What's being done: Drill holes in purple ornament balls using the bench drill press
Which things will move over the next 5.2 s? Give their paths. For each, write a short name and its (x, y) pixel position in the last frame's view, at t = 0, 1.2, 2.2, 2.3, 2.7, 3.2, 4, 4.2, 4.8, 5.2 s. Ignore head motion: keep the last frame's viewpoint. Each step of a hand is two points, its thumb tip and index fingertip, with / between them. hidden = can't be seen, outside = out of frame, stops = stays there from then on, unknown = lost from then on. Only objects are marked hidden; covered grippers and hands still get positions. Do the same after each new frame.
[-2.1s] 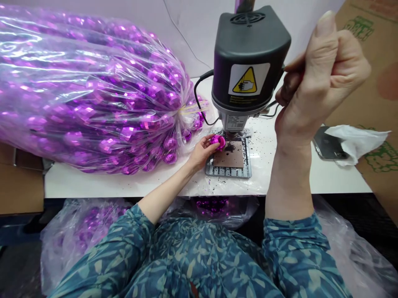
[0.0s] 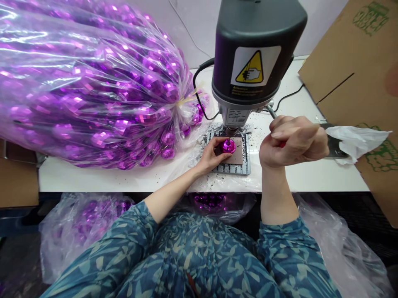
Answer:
drill press feed lever with red grip: (277, 126) (296, 91) (296, 96) (296, 96) (295, 97) (293, 96) (295, 83) (294, 92) (279, 124) (273, 124)
purple faceted ornament ball: hidden hidden (212, 144) (214, 145) (222, 142) (221, 144) (229, 146) stops
left hand: (235, 154)/(227, 141) (201, 141)/(205, 137) (208, 136)/(209, 139) (213, 141)/(210, 138) (225, 146)/(217, 137) (224, 148)/(216, 139) (234, 156)/(225, 142) stops
right hand: (305, 130)/(280, 136) (368, 8)/(302, 75) (362, 24)/(294, 83) (357, 29)/(293, 84) (363, 30)/(294, 87) (365, 14)/(296, 72) outside/(301, 53) unknown

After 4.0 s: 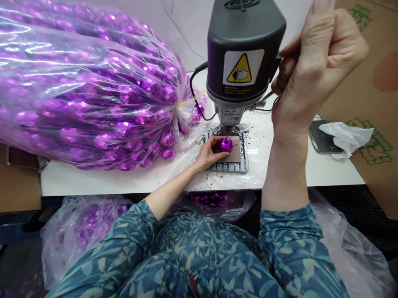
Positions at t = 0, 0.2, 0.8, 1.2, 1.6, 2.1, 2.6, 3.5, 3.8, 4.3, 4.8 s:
drill press feed lever with red grip: (281, 81) (280, 89) (270, 120) (266, 120) (281, 92) (282, 91) (284, 93) (284, 94) (283, 95) stops
purple faceted ornament ball: (227, 145) (227, 145) (227, 146) (227, 145) (221, 157) hidden hidden hidden hidden hidden hidden
purple faceted ornament ball: hidden hidden hidden hidden hidden hidden (197, 111) (211, 138) (219, 141) (225, 144) (227, 145)
left hand: (232, 154)/(223, 141) (232, 154)/(224, 140) (232, 154)/(224, 140) (232, 153)/(224, 141) (226, 166)/(218, 152) (202, 137)/(208, 135) (197, 120)/(200, 114) (208, 138)/(206, 131) (221, 145)/(216, 134) (228, 151)/(224, 137) (232, 154)/(226, 138)
right hand: outside/(286, 54) (333, 10)/(283, 74) (308, 113)/(272, 128) (285, 136)/(267, 138) (330, 11)/(282, 76) (332, 24)/(282, 80) (332, 30)/(279, 84) (328, 37)/(282, 84) (331, 37)/(282, 87) (333, 37)/(281, 86) (328, 38)/(280, 85)

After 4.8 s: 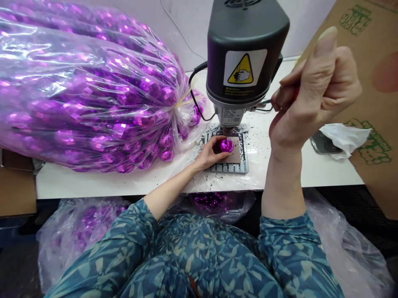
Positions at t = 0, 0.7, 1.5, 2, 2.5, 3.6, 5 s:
drill press feed lever with red grip: (284, 98) (271, 121) (285, 94) (285, 95) (286, 96) (284, 100) (273, 121)
purple faceted ornament ball: hidden hidden hidden hidden (194, 111) (217, 141) (226, 147)
left hand: (232, 154)/(226, 139) (231, 154)/(224, 140) (230, 163)/(221, 150) (202, 127)/(209, 125) (200, 124)/(200, 117) (218, 141)/(210, 135) (232, 155)/(225, 139)
right hand: (336, 37)/(282, 86) (310, 118)/(271, 132) (345, 19)/(284, 82) (337, 31)/(283, 83) (338, 34)/(280, 90) (332, 49)/(283, 94) (315, 109)/(273, 130)

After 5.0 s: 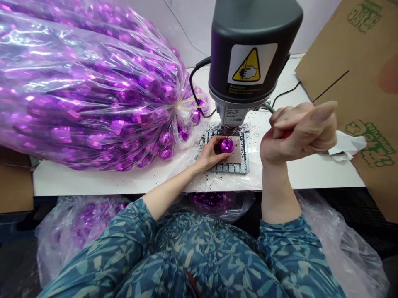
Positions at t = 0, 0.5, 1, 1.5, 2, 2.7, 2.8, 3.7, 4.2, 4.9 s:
drill press feed lever with red grip: (279, 121) (274, 121) (292, 91) (292, 93) (292, 96) (292, 99) (292, 99) (291, 103) (279, 120) (270, 122)
purple faceted ornament ball: (227, 147) (227, 146) (222, 196) hidden hidden hidden hidden hidden hidden hidden
purple faceted ornament ball: hidden hidden hidden hidden (206, 144) (220, 144) (221, 145) (227, 145) stops
left hand: (233, 154)/(226, 138) (233, 154)/(226, 138) (224, 211)/(228, 201) (200, 129)/(195, 128) (202, 137)/(204, 136) (224, 152)/(218, 137) (225, 153)/(220, 137) (233, 152)/(227, 138) stops
right hand: (326, 110)/(277, 131) (306, 124)/(273, 137) (356, 18)/(291, 79) (354, 21)/(293, 81) (354, 33)/(289, 84) (355, 43)/(289, 91) (359, 40)/(289, 91) (353, 50)/(288, 97) (328, 109)/(275, 128) (297, 139)/(268, 143)

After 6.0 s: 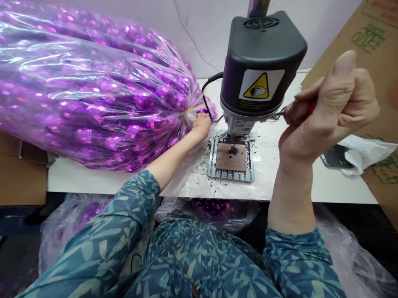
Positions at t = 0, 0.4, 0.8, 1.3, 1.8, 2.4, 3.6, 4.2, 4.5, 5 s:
drill press feed lever with red grip: (300, 111) (300, 113) (299, 115) (298, 116) (298, 117) (295, 123) (297, 112) (297, 111) (296, 113) (296, 116)
purple faceted ornament ball: hidden (204, 117) (210, 137) (219, 147) (227, 149) (232, 153) (229, 171) hidden hidden hidden
purple faceted ornament ball: hidden hidden hidden hidden hidden hidden hidden hidden (203, 121) (213, 151)
left hand: (206, 123)/(210, 118) (207, 135)/(209, 122) (212, 144)/(213, 131) (216, 140)/(220, 138) (229, 151)/(224, 143) (235, 160)/(230, 146) (236, 183)/(229, 169) (200, 138)/(205, 132) (201, 131)/(202, 125) (211, 152)/(212, 142)
right hand: (355, 56)/(293, 101) (353, 63)/(292, 104) (349, 69)/(291, 107) (350, 72)/(292, 108) (358, 73)/(294, 109) (345, 83)/(291, 118) (356, 50)/(296, 100) (356, 61)/(298, 101) (353, 62)/(295, 105) (350, 73)/(294, 107)

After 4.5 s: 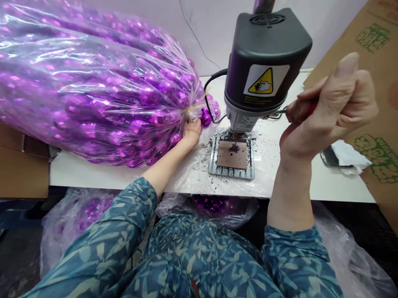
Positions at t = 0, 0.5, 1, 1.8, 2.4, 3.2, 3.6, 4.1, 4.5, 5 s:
drill press feed lever with red grip: (300, 109) (300, 112) (300, 114) (301, 116) (291, 127) (289, 130) (299, 112) stops
purple faceted ornament ball: (205, 119) (214, 149) (222, 150) (232, 151) (233, 150) (233, 150) (226, 201) hidden hidden hidden
purple faceted ornament ball: hidden (194, 138) (194, 138) (194, 138) (194, 138) (194, 138) (194, 138) (206, 140) (214, 142) (225, 147)
left hand: (203, 129)/(203, 123) (213, 149)/(214, 139) (225, 153)/(222, 142) (234, 157)/(232, 144) (237, 158)/(233, 144) (238, 158)/(232, 145) (228, 217)/(229, 210) (198, 136)/(198, 134) (213, 142)/(211, 131) (226, 146)/(220, 139)
right hand: (358, 59)/(298, 102) (354, 70)/(297, 104) (352, 74)/(297, 105) (349, 78)/(295, 110) (335, 113)/(285, 131) (327, 109)/(284, 132) (352, 71)/(297, 104) (344, 65)/(297, 104) (347, 69)/(295, 107) (349, 75)/(296, 106)

